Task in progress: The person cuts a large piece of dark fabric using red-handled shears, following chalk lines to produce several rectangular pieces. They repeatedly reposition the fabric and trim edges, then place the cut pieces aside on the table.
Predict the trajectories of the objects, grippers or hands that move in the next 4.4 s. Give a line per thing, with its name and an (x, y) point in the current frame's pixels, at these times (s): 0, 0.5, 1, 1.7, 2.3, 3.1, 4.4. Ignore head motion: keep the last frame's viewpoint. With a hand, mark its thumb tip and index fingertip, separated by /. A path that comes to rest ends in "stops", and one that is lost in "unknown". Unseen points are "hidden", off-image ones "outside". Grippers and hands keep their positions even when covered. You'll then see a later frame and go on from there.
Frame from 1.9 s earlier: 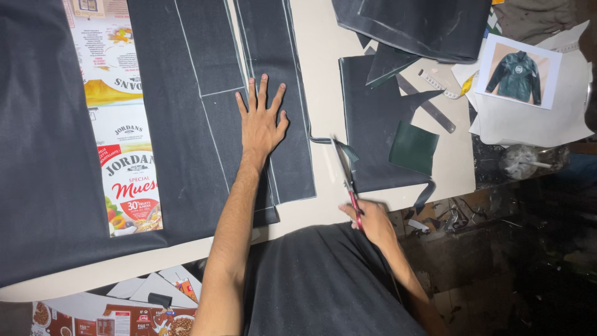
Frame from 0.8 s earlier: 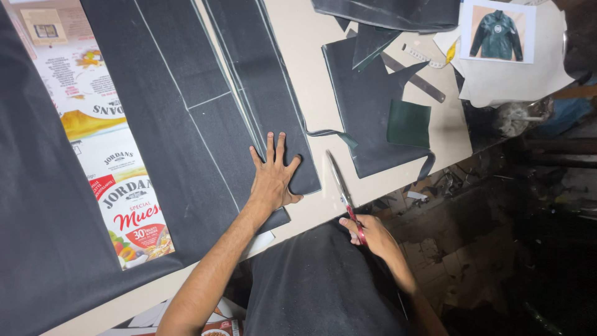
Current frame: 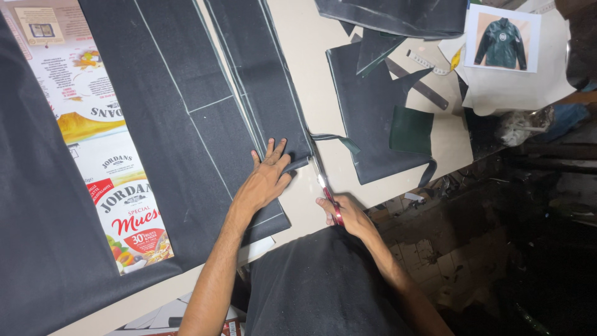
red-handled shears: (323, 184) (322, 178) (323, 180) (322, 177) (322, 178) (345, 193) (319, 175)
left hand: (284, 177)/(288, 166) (282, 177)/(287, 168) (293, 186)/(293, 167) (270, 127)/(255, 98) (270, 127)/(255, 98) (276, 127)/(264, 97) (288, 186)/(287, 182)
right hand: (320, 200)/(326, 216) (317, 195)/(323, 209) (319, 194)/(324, 207) (320, 196)/(325, 209) (320, 197)/(326, 211) (343, 212)/(349, 227) (315, 192)/(322, 209)

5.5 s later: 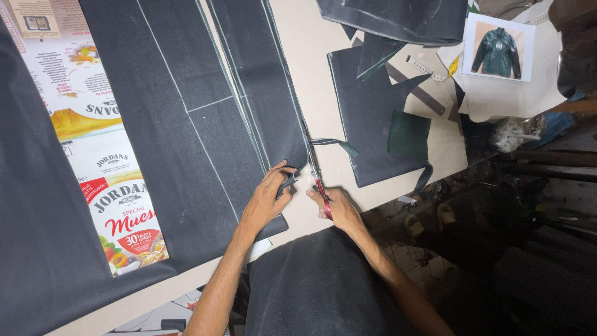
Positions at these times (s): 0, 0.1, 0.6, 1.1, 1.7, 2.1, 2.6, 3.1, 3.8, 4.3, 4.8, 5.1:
red-handled shears: (316, 175) (317, 175) (316, 176) (315, 168) (316, 166) (317, 163) (317, 163) (316, 164) (315, 155) stops
left hand: (286, 189)/(285, 186) (285, 189)/(286, 185) (284, 189)/(285, 185) (283, 188)/(283, 186) (287, 192)/(286, 190) (286, 192)/(285, 191) (285, 193)/(286, 192) (285, 191)/(286, 189) (281, 191)/(281, 190) (286, 193)/(285, 184) (271, 127)/(260, 99) (269, 127)/(257, 99)
right hand: (309, 192)/(320, 211) (309, 192)/(318, 210) (308, 193)/(321, 212) (305, 186)/(318, 205) (308, 184)/(320, 202) (309, 180)/(320, 199) (305, 182)/(319, 200) (307, 183)/(318, 200) (306, 173)/(319, 192) (308, 170)/(319, 191) (308, 171)/(319, 190) (306, 174)/(317, 190)

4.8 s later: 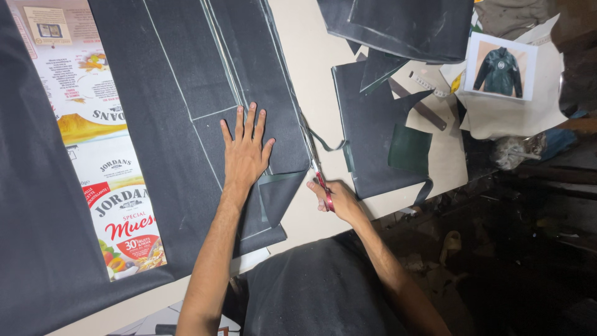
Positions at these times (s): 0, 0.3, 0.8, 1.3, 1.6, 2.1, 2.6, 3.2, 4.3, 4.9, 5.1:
red-handled shears: (317, 168) (316, 168) (315, 163) (314, 163) (312, 161) (309, 157) (307, 145) (314, 153) (302, 140) (299, 131) (297, 124)
right hand: (309, 183)/(320, 202) (307, 186)/(317, 202) (304, 183)/(324, 198) (303, 183)/(325, 200) (300, 182)/(322, 199) (298, 177)/(317, 195) (293, 167)/(317, 185) (300, 177)/(324, 190) (289, 162)/(313, 180) (286, 154)/(311, 173) (284, 145)/(307, 164)

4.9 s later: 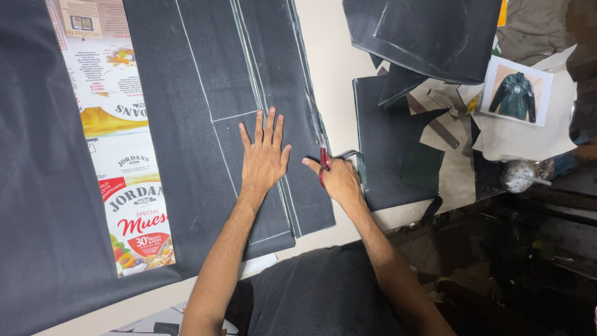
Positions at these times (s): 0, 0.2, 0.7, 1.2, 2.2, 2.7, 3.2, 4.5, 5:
red-handled shears: (321, 141) (319, 135) (320, 134) (319, 129) (316, 114) (312, 102) (308, 85) (308, 71) (304, 64)
right hand: (306, 163)/(329, 183) (305, 154)/(326, 175) (307, 154)/(326, 176) (304, 148)/(325, 171) (300, 134)/(322, 154) (296, 121)/(320, 139) (288, 105)/(312, 129) (290, 92)/(315, 114) (288, 87)/(312, 107)

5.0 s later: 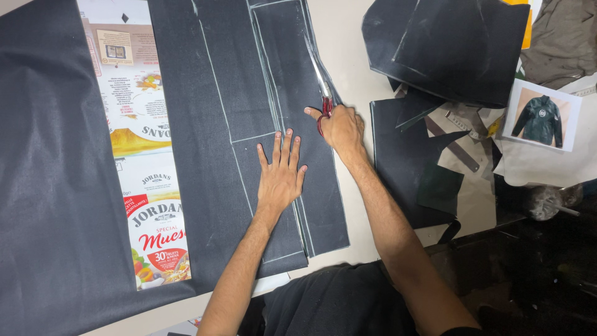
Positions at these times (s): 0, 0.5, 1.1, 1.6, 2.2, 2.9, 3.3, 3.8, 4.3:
red-handled shears: (324, 90) (321, 78) (322, 74) (318, 58) (315, 46) (312, 30) (361, 107) (379, 188) (390, 170)
right hand: (307, 112)/(330, 131) (301, 97)/(326, 117) (304, 95)/(329, 110) (299, 77)/(327, 92) (297, 66)/(325, 78) (296, 50)/(317, 66) (352, 126)/(362, 145) (369, 209)/(382, 227) (376, 203)/(387, 196)

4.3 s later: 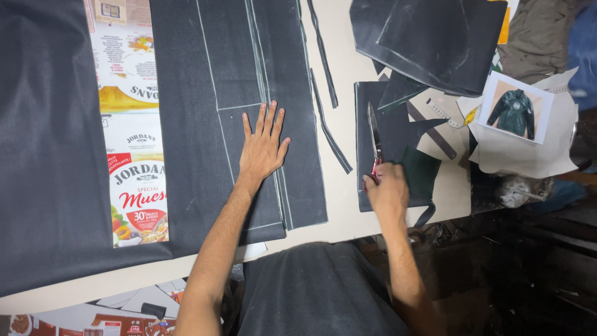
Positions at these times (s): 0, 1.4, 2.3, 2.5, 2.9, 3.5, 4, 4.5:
long rectangular dark fabric panel: (292, 101) (284, 160) (238, 162) (234, 162) (233, 160) (246, 168) (244, 169) (236, 168)
thin dark green fabric strip: (324, 126) (324, 126) (357, 119) (357, 121) (357, 126) (363, 154) stops
left hand: (288, 137)/(281, 110) (246, 212)/(236, 187) (132, 197)/(123, 163) (125, 187)/(112, 152) (121, 181)/(104, 144) (131, 173)/(126, 133) (128, 173)/(127, 134) (123, 170)/(121, 132)
right hand: (362, 180)/(373, 174) (273, 250)/(266, 242) (343, 152)/(351, 140) (328, 141)/(341, 132) (326, 151)/(336, 146) (330, 180)/(340, 158) (325, 187)/(330, 169) (327, 163)/(332, 147)

